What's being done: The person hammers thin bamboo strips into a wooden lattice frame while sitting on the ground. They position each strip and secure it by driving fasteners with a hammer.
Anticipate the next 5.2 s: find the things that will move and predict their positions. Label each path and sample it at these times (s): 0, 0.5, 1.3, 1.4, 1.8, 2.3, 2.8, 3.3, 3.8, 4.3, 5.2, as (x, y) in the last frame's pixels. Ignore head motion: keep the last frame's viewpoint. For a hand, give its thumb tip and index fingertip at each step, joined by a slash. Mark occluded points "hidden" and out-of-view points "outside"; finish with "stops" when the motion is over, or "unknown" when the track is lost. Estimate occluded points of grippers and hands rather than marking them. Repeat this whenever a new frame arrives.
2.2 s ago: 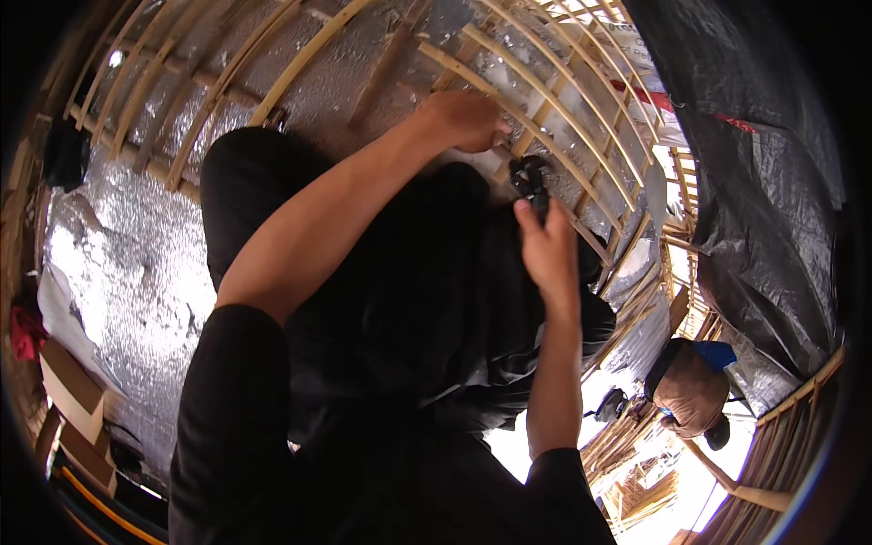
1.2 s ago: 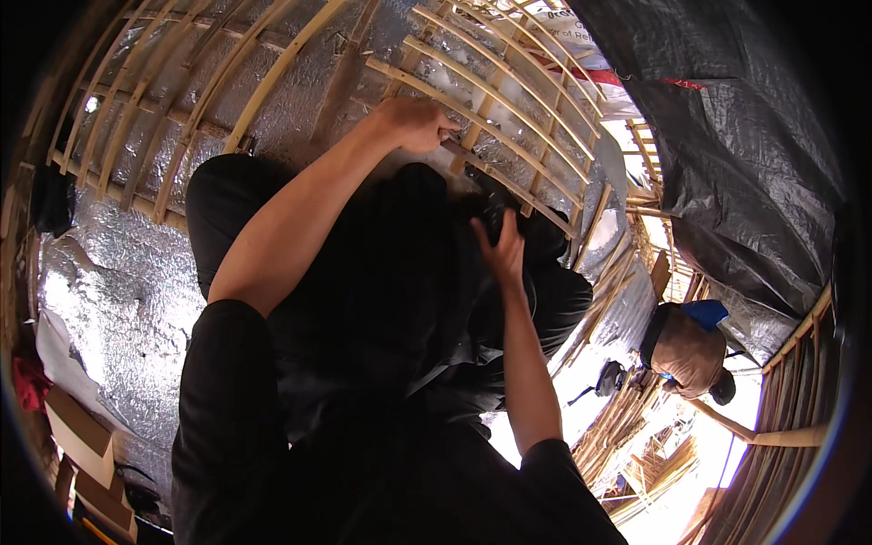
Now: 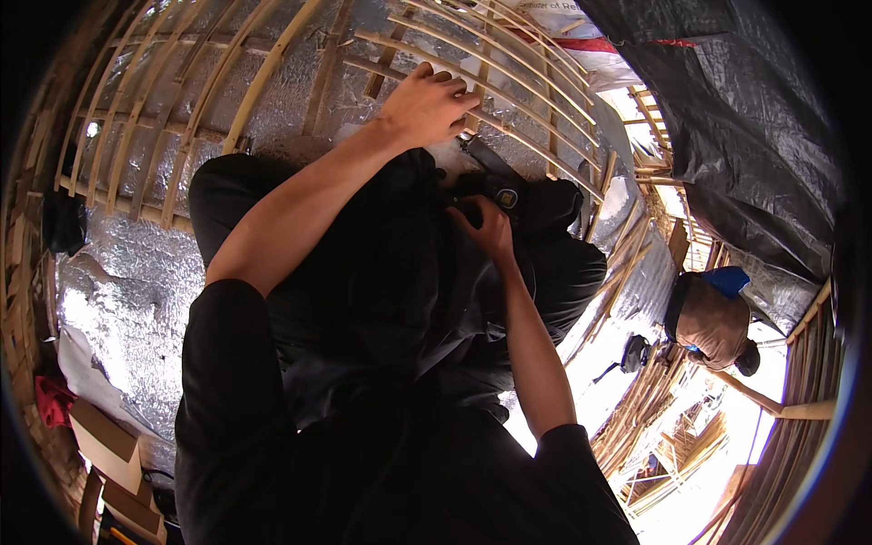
bamboo lattice panel: (488, 82) (489, 82) (519, 19) (541, 9) (489, 63) (491, 71) (490, 59) (490, 68) (504, 53) stops
left hand: (458, 126)/(472, 101) (453, 125)/(452, 92) (412, 37)/(384, 37) (413, 26)/(385, 27) (349, 66)/(343, 60) (429, 115)/(435, 85) (439, 104)/(425, 87) (439, 118)/(413, 108) (442, 96)/(431, 79) (446, 99)/(448, 89) (323, 33)/(329, 25)
right hand: (448, 212)/(465, 200) (496, 183)/(506, 180) (565, 122)/(564, 140) (581, 118)/(578, 137) (535, 154)/(537, 175) (531, 158)/(533, 178) (532, 148)/(535, 166) (533, 156)/(536, 173) (541, 145)/(543, 163) (538, 142)/(540, 159) (531, 141)/(534, 150)

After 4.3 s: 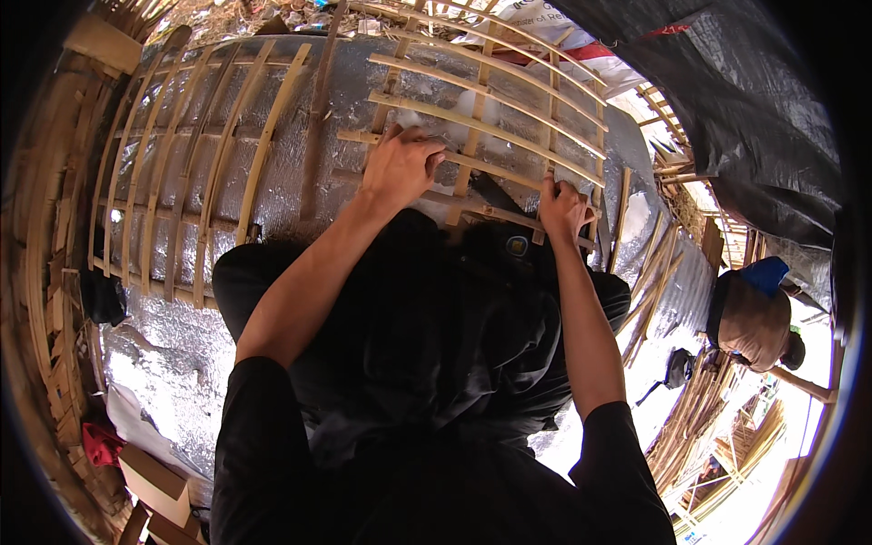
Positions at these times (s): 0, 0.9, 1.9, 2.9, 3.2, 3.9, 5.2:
bamboo lattice panel: (493, 95) (493, 95) (510, 100) (501, 99) (500, 97) (500, 96) (507, 99)
left hand: (440, 156)/(440, 145) (307, 110)/(310, 101) (376, 129)/(366, 123) (437, 165)/(436, 158) (442, 169)/(442, 159) (445, 168)/(444, 158) (423, 141)/(416, 139)
right hand: (547, 177)/(552, 192) (538, 178)/(543, 185) (540, 178)/(545, 188) (476, 120)/(475, 115) (480, 122)/(475, 113) (479, 121)/(472, 111) (516, 196)/(530, 178)

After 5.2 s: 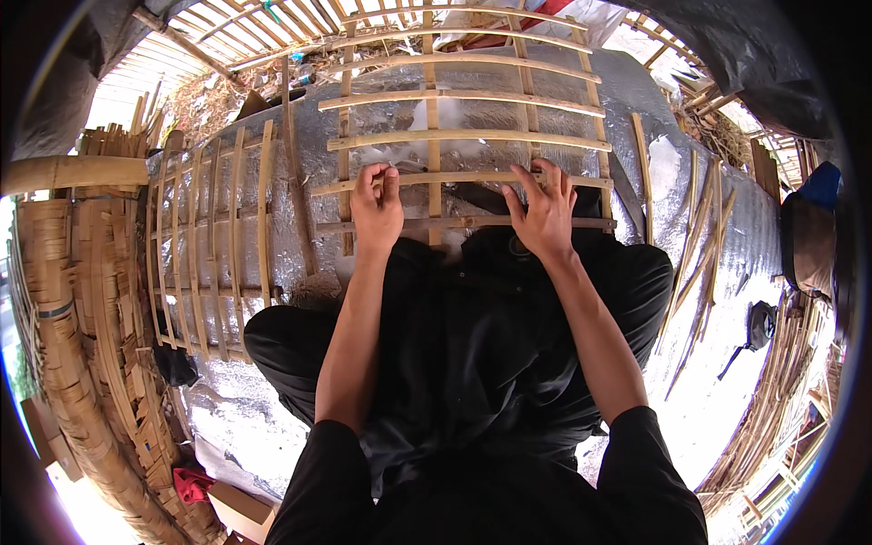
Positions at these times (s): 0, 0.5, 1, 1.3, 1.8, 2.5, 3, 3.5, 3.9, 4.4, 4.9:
left hand: (393, 170)/(389, 169) (423, 182)/(419, 175) (418, 154)/(400, 160) (443, 157)/(402, 158) (447, 158)/(414, 163) (445, 155)/(421, 147) (448, 154)/(424, 144) (446, 151)/(427, 146) (446, 152)/(428, 144) (428, 193)/(420, 169) (434, 243)/(426, 169)
right hand: (509, 190)/(518, 167) (437, 183)/(439, 166) (456, 160)/(458, 155) (451, 167)/(451, 161) stops

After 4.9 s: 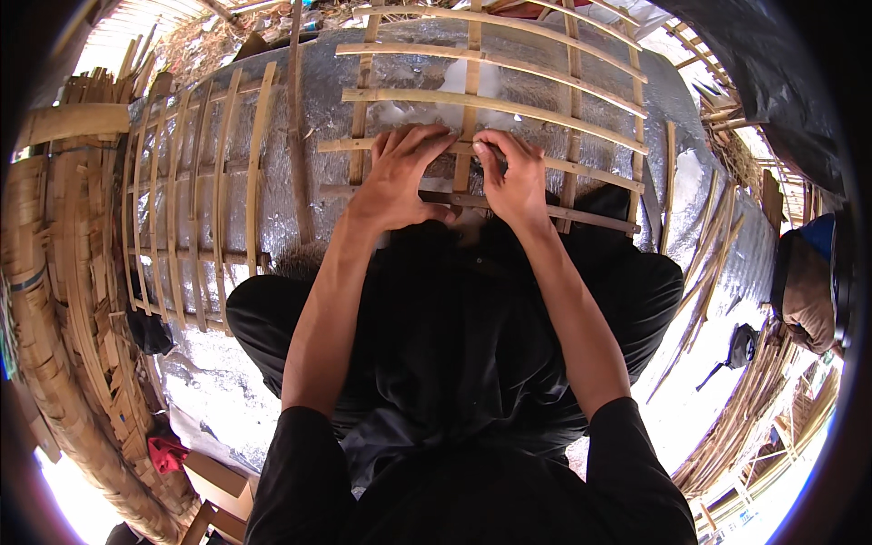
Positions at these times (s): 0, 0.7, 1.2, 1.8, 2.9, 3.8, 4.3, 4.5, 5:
black claw hammer: hidden hidden hidden hidden (526, 198) (515, 117) stops
left hand: (449, 220)/(453, 138) (452, 185)/(456, 135) (467, 154)/(466, 139) (468, 148)/(469, 140) (476, 145)/(466, 141) (477, 149)/(465, 139) (480, 153)/(467, 140) (479, 153)/(466, 140) (470, 153)/(470, 139)
right hand: (480, 143)/(481, 138) (482, 144)/(481, 137) (482, 143)/(479, 136) (481, 142)/(485, 136) (516, 231)/(517, 215) (481, 133)/(487, 134) stops

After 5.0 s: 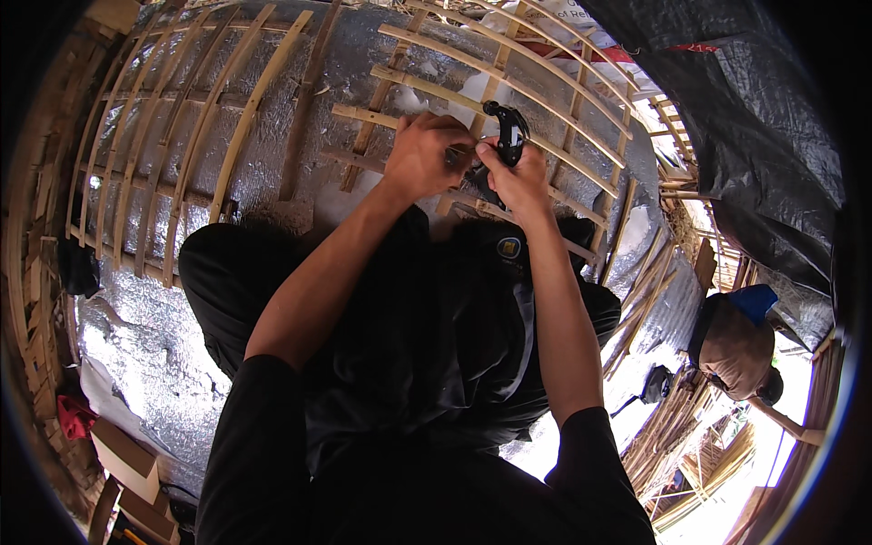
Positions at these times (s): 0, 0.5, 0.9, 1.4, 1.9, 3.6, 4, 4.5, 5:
black claw hammer: (510, 142) (515, 152) (503, 169) (544, 166) (527, 175) (581, 136) (557, 148) (601, 136) (594, 150)
left hand: (464, 158)/(469, 146) (467, 152)/(469, 147) (469, 150)/(466, 146) (471, 150)/(468, 144) (455, 160)/(469, 138) (452, 140)/(460, 135) (458, 151)/(464, 148) (451, 146)/(456, 140) (453, 142)/(459, 142)
right hand: (478, 147)/(481, 150) (493, 161)/(503, 158) (497, 180)/(517, 161) (518, 186)/(537, 174) (508, 192)/(522, 187) (542, 167)/(551, 179) (534, 174)/(543, 182) (562, 157)/(558, 180) (544, 170)/(543, 186)

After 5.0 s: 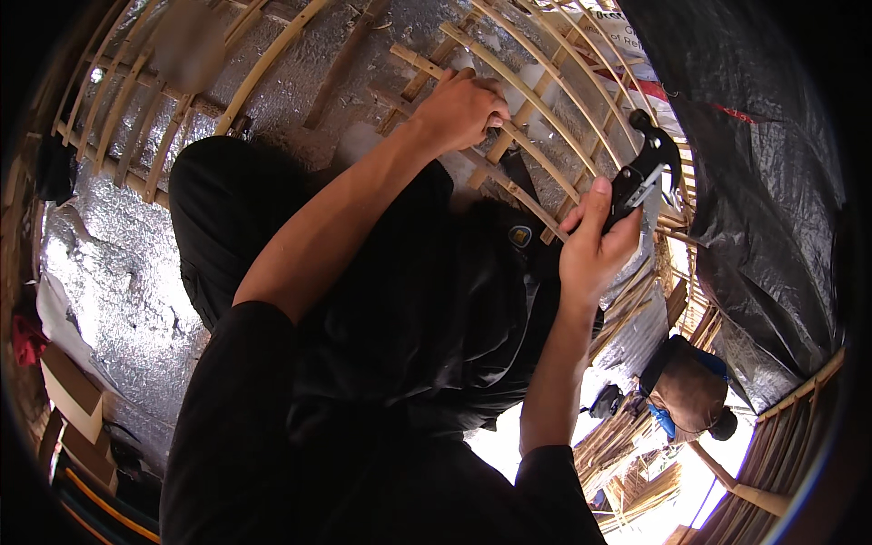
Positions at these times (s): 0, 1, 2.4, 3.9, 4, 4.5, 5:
black claw hammer: (640, 174) (561, 118) (584, 121) (563, 164) (611, 169) (578, 167) (542, 169)
right hand: (592, 176)/(581, 190) (525, 123)/(532, 138) (579, 144)/(586, 134) (539, 172)/(542, 190) (574, 175)/(567, 195) (542, 181)/(542, 195) (533, 180)/(545, 188)

